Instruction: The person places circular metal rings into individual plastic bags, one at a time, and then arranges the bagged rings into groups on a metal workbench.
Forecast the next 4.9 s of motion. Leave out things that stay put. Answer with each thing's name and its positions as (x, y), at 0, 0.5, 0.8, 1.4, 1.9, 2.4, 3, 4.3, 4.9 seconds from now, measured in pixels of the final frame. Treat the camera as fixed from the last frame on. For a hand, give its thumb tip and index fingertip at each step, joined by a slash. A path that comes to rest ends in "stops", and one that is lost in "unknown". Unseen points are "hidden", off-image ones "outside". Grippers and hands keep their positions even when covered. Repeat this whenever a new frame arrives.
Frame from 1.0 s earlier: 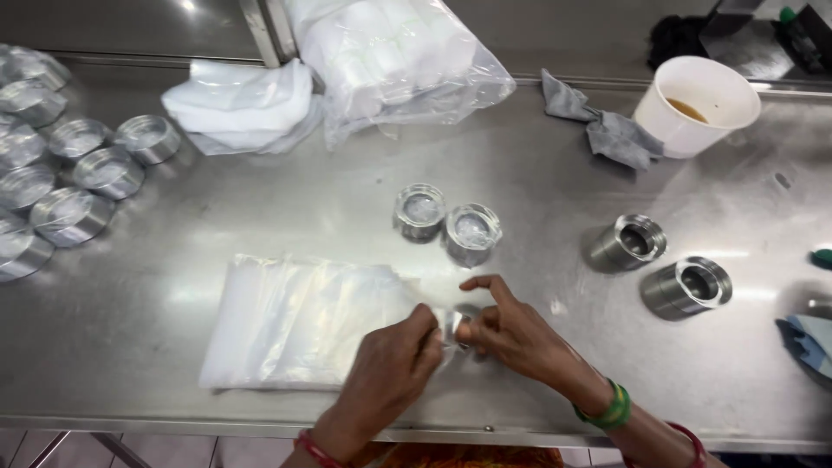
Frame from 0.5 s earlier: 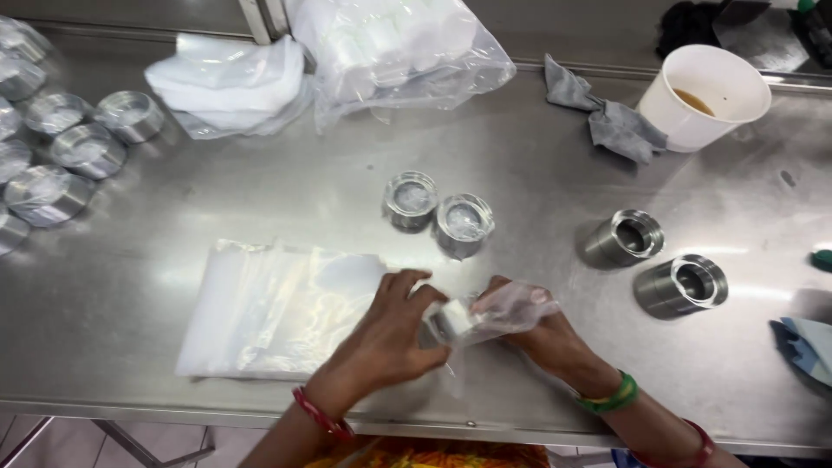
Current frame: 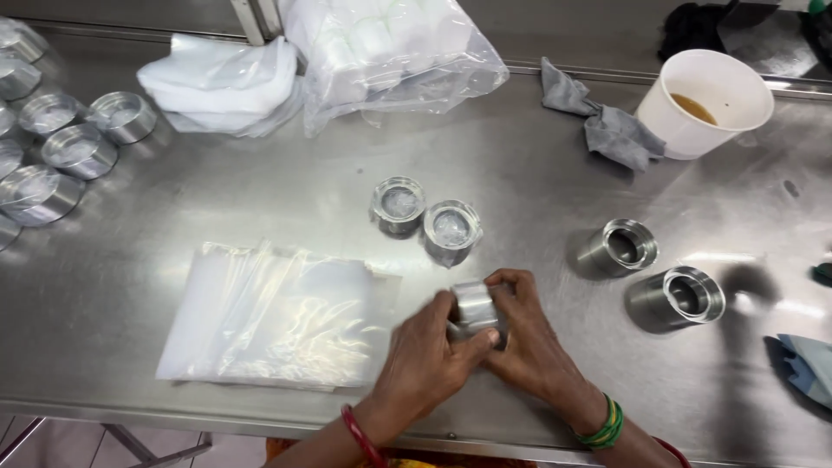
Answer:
shiny metal ring: (474, 307) (535, 239) (458, 177) (432, 175) stops
shiny metal ring: hidden hidden hidden (475, 288) (422, 308) (423, 310) (458, 293) (478, 210) (478, 210)
shiny metal ring: (676, 299) (676, 299) (676, 299) (676, 299) (676, 299) (676, 299) (676, 299) (455, 347) (438, 339)
small clear plastic bag: (474, 309) (535, 239) (458, 177) (432, 173) stops
small clear plastic bag: hidden (358, 314) (384, 314) (405, 313) (401, 314) (451, 306) (458, 293) (479, 207) (479, 207)
small clear plastic bag: hidden hidden hidden hidden hidden hidden hidden (372, 377) (415, 347)
left hand: (487, 338)/(461, 318) (374, 367)/(378, 351) (406, 358)/(413, 349) (432, 330)/(424, 336) (402, 305)/(393, 314) (431, 338)/(426, 296) (451, 349)/(433, 313) (418, 349)/(414, 356) (434, 302)/(428, 295)
right hand: (470, 349)/(475, 295) (540, 207)/(545, 205) (488, 191)/(501, 163) (454, 318)/(474, 246) (432, 292)/(436, 269) (465, 329)/(465, 320) (453, 305)/(466, 268) (461, 351)/(470, 288) unknown

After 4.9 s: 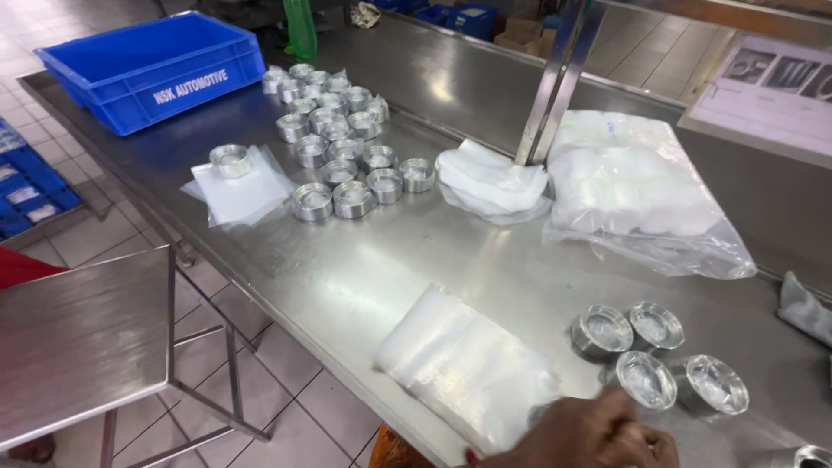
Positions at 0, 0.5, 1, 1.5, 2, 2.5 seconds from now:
shiny metal ring: outside (614, 456) (657, 460) (677, 435) (710, 425) (710, 425)
small clear plastic bag: (641, 463) (661, 465) (671, 460) (678, 433) (712, 423) (712, 423)
small clear plastic bag: hidden hidden hidden (527, 409) (525, 404) (553, 427)
left hand: (633, 438)/(621, 428) outside/(578, 445) outside/(594, 467) outside/(521, 450) (510, 457)/(516, 447) outside

